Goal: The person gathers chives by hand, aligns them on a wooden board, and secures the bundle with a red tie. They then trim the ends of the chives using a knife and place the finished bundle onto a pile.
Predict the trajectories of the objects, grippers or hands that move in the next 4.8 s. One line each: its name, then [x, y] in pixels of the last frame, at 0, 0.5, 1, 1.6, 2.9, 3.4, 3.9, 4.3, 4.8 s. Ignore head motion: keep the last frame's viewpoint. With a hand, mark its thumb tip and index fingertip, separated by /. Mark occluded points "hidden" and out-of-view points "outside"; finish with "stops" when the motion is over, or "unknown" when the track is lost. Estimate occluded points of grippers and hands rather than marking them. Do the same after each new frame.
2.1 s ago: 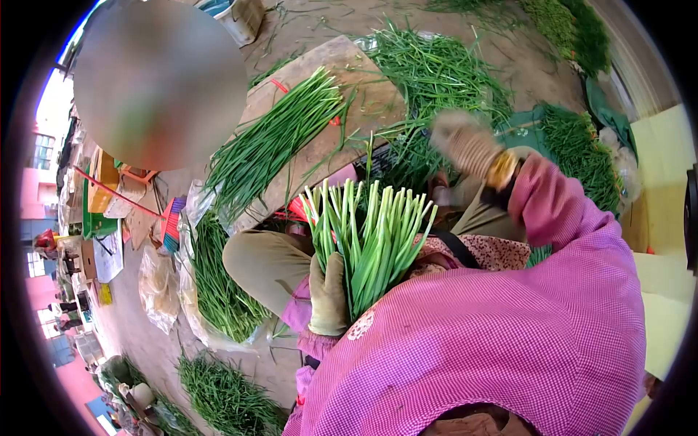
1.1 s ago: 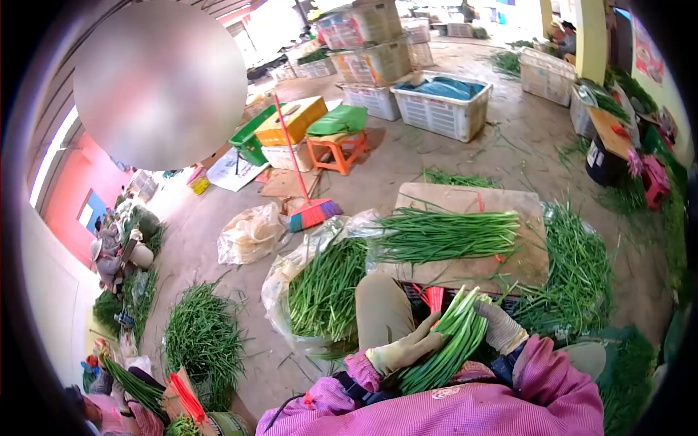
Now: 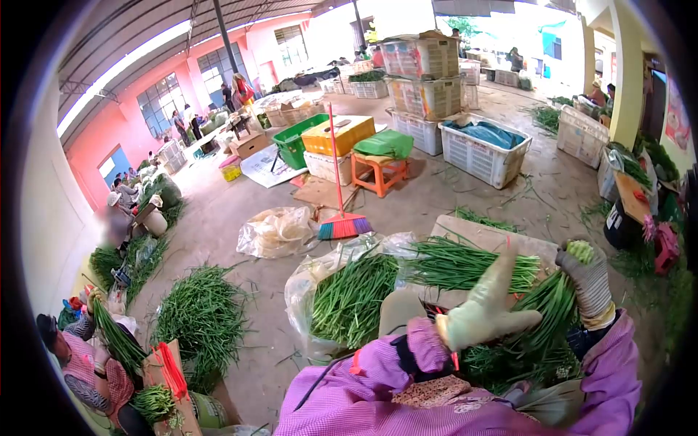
bunch of green chives: [549, 307] [516, 341] [504, 328] [475, 285] [469, 196] [507, 241] [501, 259] stops
left hand: [531, 315]/[513, 246] [531, 343]/[503, 291] [516, 321]/[512, 301] [474, 262]/[482, 262] [480, 188]/[476, 180] [503, 244]/[511, 227] [515, 276]/[522, 249] stops
right hand: [562, 254]/[565, 243] [503, 300]/[509, 287] [491, 280]/[495, 264] [484, 336]/[504, 296] [520, 332]/[520, 341] [554, 320]/[553, 320] [550, 293]/[554, 289] [567, 242]/[565, 242] [547, 259]/[548, 261]

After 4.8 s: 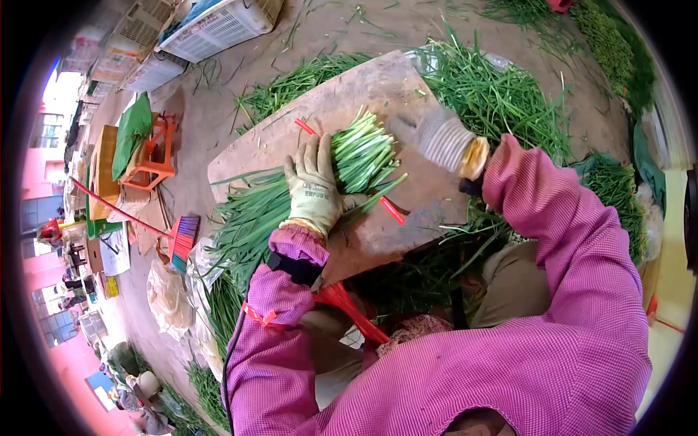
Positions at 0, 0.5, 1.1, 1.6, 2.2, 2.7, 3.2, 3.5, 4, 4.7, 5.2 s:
bunch of green chives: [305, 191] [311, 194] [303, 194] [296, 200] [284, 207] [289, 209] [284, 207] [285, 199] [284, 197] [287, 214] [285, 225]
red plastic tie: [392, 210] [392, 210] [392, 210] [375, 198] [303, 125] [333, 159] [350, 184] [346, 177] [331, 151] [347, 188] [356, 190]
left hand: [360, 196]/[324, 132] [367, 202]/[334, 144] [359, 191]/[331, 144] [358, 192]/[328, 145] [367, 188]/[327, 146] [359, 194]/[338, 164] [364, 183]/[333, 139] [364, 182]/[333, 142] [353, 178]/[326, 146] [365, 192]/[337, 168] [368, 195]/[342, 176]
right hand: [393, 129]/[398, 120] [394, 148]/[399, 148] [380, 101]/[380, 87] [392, 211]/[391, 205] [300, 127]/[308, 120] [336, 164]/[342, 157] [349, 144]/[346, 136] [352, 112]/[354, 105] [339, 179]/[349, 171] [331, 166]/[340, 155] [353, 172]/[351, 164]

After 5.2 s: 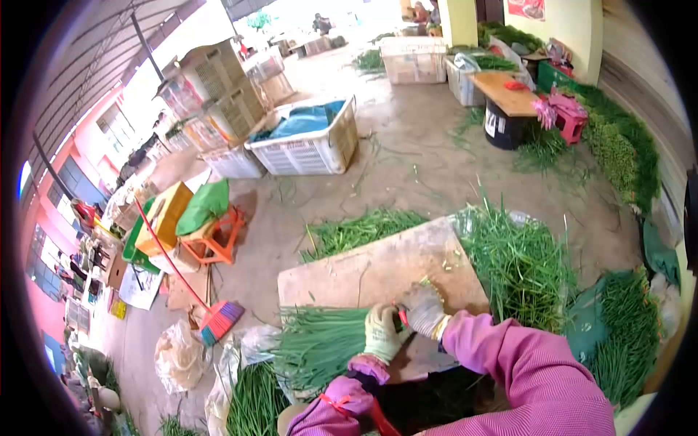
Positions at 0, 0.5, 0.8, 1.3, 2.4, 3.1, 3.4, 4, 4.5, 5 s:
bunch of green chives: [347, 332] [343, 333] [348, 334] [347, 333] [350, 331] [351, 329] [348, 331] [331, 333] [361, 333] [364, 335]
left hand: [411, 323]/[396, 307] [399, 314]/[394, 314] [402, 305]/[399, 302] [399, 307]/[396, 311] [397, 305]/[394, 310] [401, 305]/[398, 306] [402, 307]/[401, 303] [403, 312]/[404, 304] [427, 297]/[422, 287] [435, 292]/[428, 284]
right hand: [402, 306]/[402, 301] [399, 305]/[406, 302] [399, 304]/[403, 299] [401, 306]/[409, 303] [404, 304]/[407, 302] [403, 318]/[407, 315] [404, 323]/[406, 321] [397, 322]/[401, 320] [423, 344]/[423, 336] [392, 322]/[390, 310]

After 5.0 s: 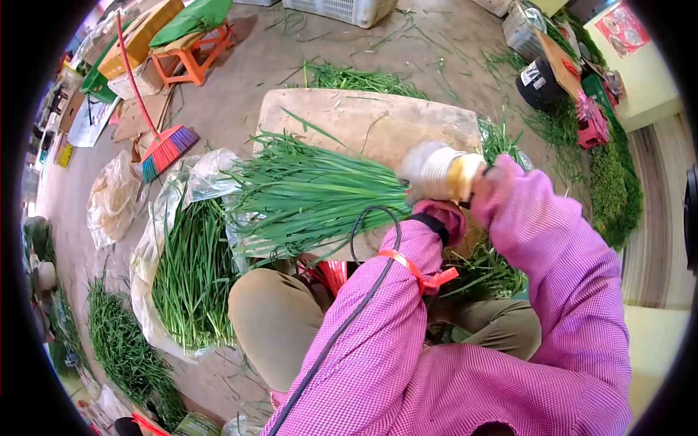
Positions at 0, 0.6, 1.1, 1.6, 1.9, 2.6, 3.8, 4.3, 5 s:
bunch of green chives: [344, 196] [330, 197] [341, 194] [345, 186] [365, 183] [390, 181] [376, 184] [373, 186] [381, 187]
red plastic tie: hidden hidden hidden [418, 174] [411, 197] hidden hidden hidden hidden
metal knife: hidden hidden hidden hidden hidden hidden [481, 227] [474, 222] [478, 203]
left hand: [440, 178]/[438, 167] [453, 193]/[447, 185] [432, 185]/[431, 181] [417, 174]/[413, 169] [416, 171]/[417, 160] [435, 205]/[447, 161] [434, 218]/[442, 176] [436, 217]/[437, 179] [434, 212]/[454, 167]
right hand: [410, 187]/[410, 173] [409, 183]/[407, 178] [422, 167]/[423, 166] [429, 185]/[428, 185] [476, 235]/[480, 225] [480, 256]/[495, 239] [476, 263]/[481, 250] [469, 251]/[471, 251] [469, 223]/[473, 221]

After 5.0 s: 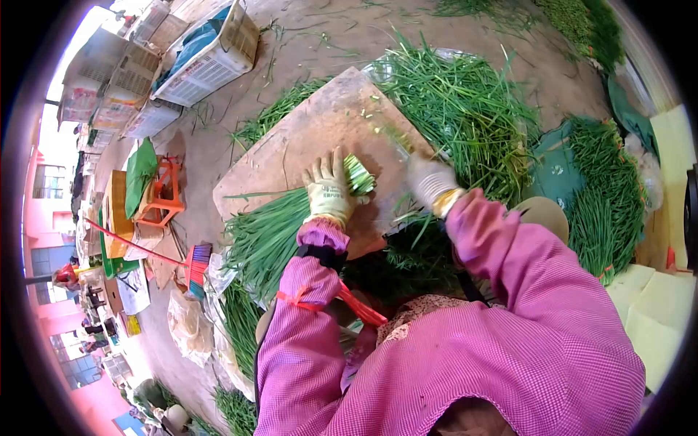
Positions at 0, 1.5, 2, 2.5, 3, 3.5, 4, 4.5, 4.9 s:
bunch of green chives: [292, 213] [367, 237] [375, 220] [355, 239] [345, 255] [385, 242] [386, 246] [358, 246] [355, 245]
red plastic tie: hidden [396, 299] [393, 300] [374, 289] [365, 295] [413, 272] [410, 296] [398, 308] [394, 311]
metal knife: [401, 145] hidden hidden [431, 160] [431, 160] [431, 160] [431, 160] [431, 160] hidden
left hand: [359, 189]/[337, 146] [390, 280]/[356, 266] [391, 280]/[358, 264] [345, 278]/[379, 263] [327, 287]/[378, 275] [384, 289]/[387, 272] [369, 256]/[397, 244] [362, 259]/[371, 248] [361, 266]/[373, 256]
right hand: [409, 167]/[415, 160] [359, 196]/[353, 179] [368, 143]/[375, 128] [442, 150]/[439, 150] [407, 243]/[410, 230] [416, 232]/[390, 250] [425, 246]/[426, 259] [377, 272]/[386, 234] [393, 218]/[381, 200]

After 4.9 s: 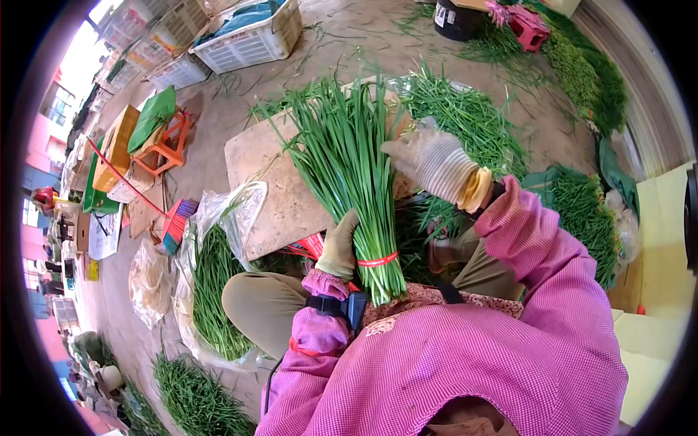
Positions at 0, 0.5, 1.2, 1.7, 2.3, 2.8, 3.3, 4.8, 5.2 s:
bunch of green chives: [358, 191] [359, 184] [365, 189] [373, 200] [375, 199] [379, 200] [371, 193] [331, 186] [371, 159]
red plastic tie: [377, 261] [372, 264] [380, 263] [384, 269] [384, 272] [384, 275] [378, 274] [353, 204] [366, 162]
left hand: [358, 210]/[370, 205] [360, 211]/[361, 200] [357, 210]/[360, 200] [359, 214]/[372, 208] [361, 215]/[373, 210] [364, 217]/[378, 213] [361, 218]/[373, 213] [315, 193]/[328, 180] [340, 191]/[385, 176]
right hand: [401, 157]/[395, 142] [415, 138]/[418, 142] [399, 161]/[420, 124] [354, 176]/[355, 153] [351, 179]/[344, 141] [346, 181]/[353, 163] [362, 152]/[368, 150] [404, 208]/[394, 170] [398, 194]/[394, 162]

